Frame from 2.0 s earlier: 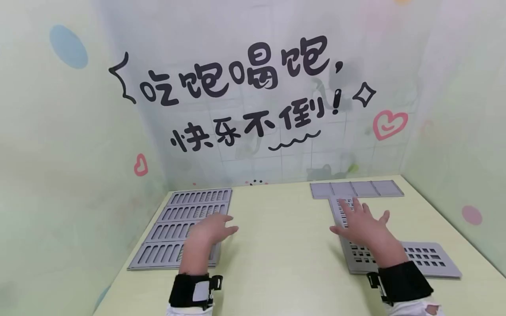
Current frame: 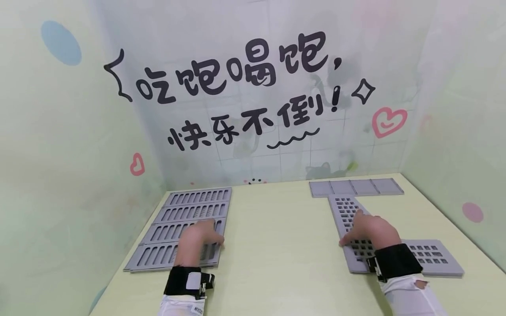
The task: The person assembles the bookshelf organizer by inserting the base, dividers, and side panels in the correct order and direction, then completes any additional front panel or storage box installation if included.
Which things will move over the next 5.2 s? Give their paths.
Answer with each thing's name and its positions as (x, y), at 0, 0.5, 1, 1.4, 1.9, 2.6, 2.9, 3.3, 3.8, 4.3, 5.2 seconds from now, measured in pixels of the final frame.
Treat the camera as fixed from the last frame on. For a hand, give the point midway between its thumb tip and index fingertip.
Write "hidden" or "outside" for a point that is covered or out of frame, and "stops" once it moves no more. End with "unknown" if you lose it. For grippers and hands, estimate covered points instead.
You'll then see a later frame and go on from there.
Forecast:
gray slotted base panel: (183, 225) (212, 230) (247, 238) (269, 241) stops
gray L-shaped lattice divider: (363, 244) (363, 244) (363, 243) (364, 244) (364, 244) (365, 237) (364, 230) (360, 213) (331, 168) (321, 171) (314, 173)
left hand: (211, 236) (242, 237) (275, 253) (291, 273) (285, 265) (285, 264) unknown
right hand: (344, 226) (343, 227) (343, 227) (343, 235) (346, 226) (346, 218) (344, 208) (341, 193) (317, 154) (307, 162) (315, 163)

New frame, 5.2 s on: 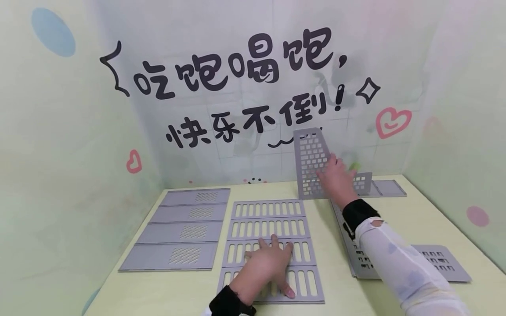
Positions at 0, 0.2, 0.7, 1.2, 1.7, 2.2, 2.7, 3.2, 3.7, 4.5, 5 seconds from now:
gray L-shaped lattice divider: (317, 174) (319, 174) (310, 179) (321, 173) (323, 173) (325, 174) (325, 174) (322, 174) (316, 176) (277, 175) (256, 177)
right hand: (318, 163) (330, 175) (321, 177) (336, 175) (336, 178) (338, 180) (338, 180) (337, 180) (330, 180) (292, 180) (268, 183)

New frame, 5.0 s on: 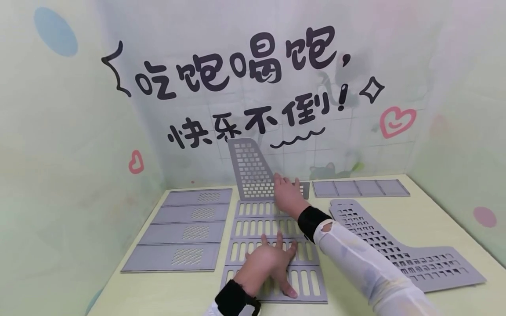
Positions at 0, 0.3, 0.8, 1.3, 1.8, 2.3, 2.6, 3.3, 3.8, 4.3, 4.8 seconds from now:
gray L-shaped lattice divider: (383, 247) (383, 247) (383, 247) (383, 247) (376, 254) (387, 252) (382, 234) (337, 193) (327, 197) (327, 192) (323, 193)
right hand: (270, 184) (265, 184) (269, 186) (321, 211) (351, 226) (361, 218) (364, 194) (344, 172) (333, 178) (344, 196) (340, 198)

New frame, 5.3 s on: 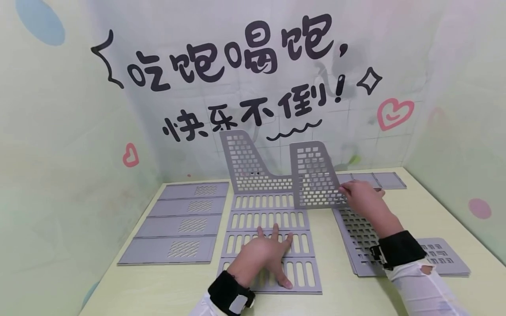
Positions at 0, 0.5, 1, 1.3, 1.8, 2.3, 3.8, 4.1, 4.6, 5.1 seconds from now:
gray L-shaped lattice divider: (251, 171) (251, 171) (251, 171) (251, 171) (251, 171) (251, 171) (265, 161) stops
gray L-shaped lattice divider: (318, 184) (318, 184) (310, 185) (305, 183) (288, 186) (283, 186) hidden (256, 191) (256, 190) (255, 185)
left hand: (286, 258) (285, 257) (283, 266) (284, 269) (284, 269) (284, 268) (273, 251) stops
right hand: (333, 190) (361, 190) (351, 194) (345, 193) (329, 195) (324, 194) unknown

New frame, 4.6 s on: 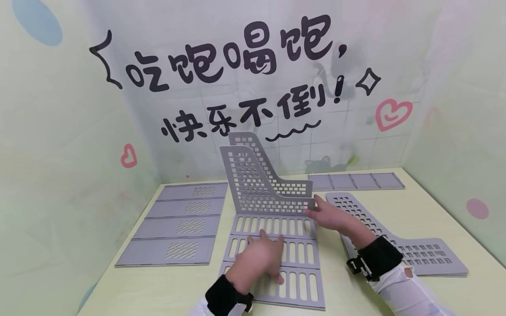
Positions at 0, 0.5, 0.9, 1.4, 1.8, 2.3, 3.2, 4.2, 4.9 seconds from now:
gray slotted base panel: (274, 241) (274, 235) (271, 229) (261, 226) stops
gray L-shaped lattice divider: (262, 162) (262, 161) (258, 159) (251, 158) stops
gray L-shaped lattice divider: (255, 190) (252, 187) (250, 182) (242, 180) stops
gray L-shaped lattice divider: (378, 233) (378, 233) (360, 243) (363, 243) (363, 243) (360, 223) (325, 199) (324, 194) (325, 194)
left hand: (277, 257) (275, 254) (269, 248) (259, 244) (259, 245) (259, 246) (259, 247) (259, 247) (252, 248)
right hand: (302, 202) (327, 208) (338, 212) (342, 215) (343, 210) (342, 189) (316, 175) (326, 173) (326, 189)

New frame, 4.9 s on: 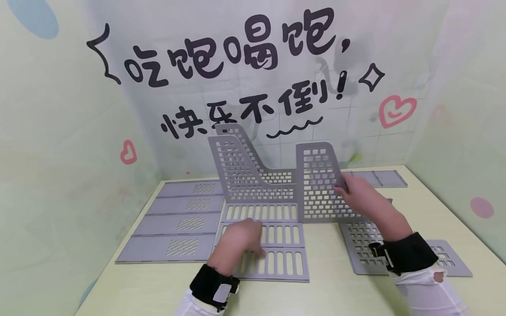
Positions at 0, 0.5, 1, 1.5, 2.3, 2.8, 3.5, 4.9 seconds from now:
gray L-shaped lattice divider: (326, 194) (325, 194) (322, 196) (296, 196) (287, 195) (274, 195) (257, 196) (241, 197)
left hand: (252, 246) (219, 223) (211, 223) (213, 222) (219, 222) (213, 217) (210, 220) (220, 220)
right hand: (327, 187) (332, 199) (329, 203) (309, 204) (332, 212) (317, 212) (302, 212) (286, 211)

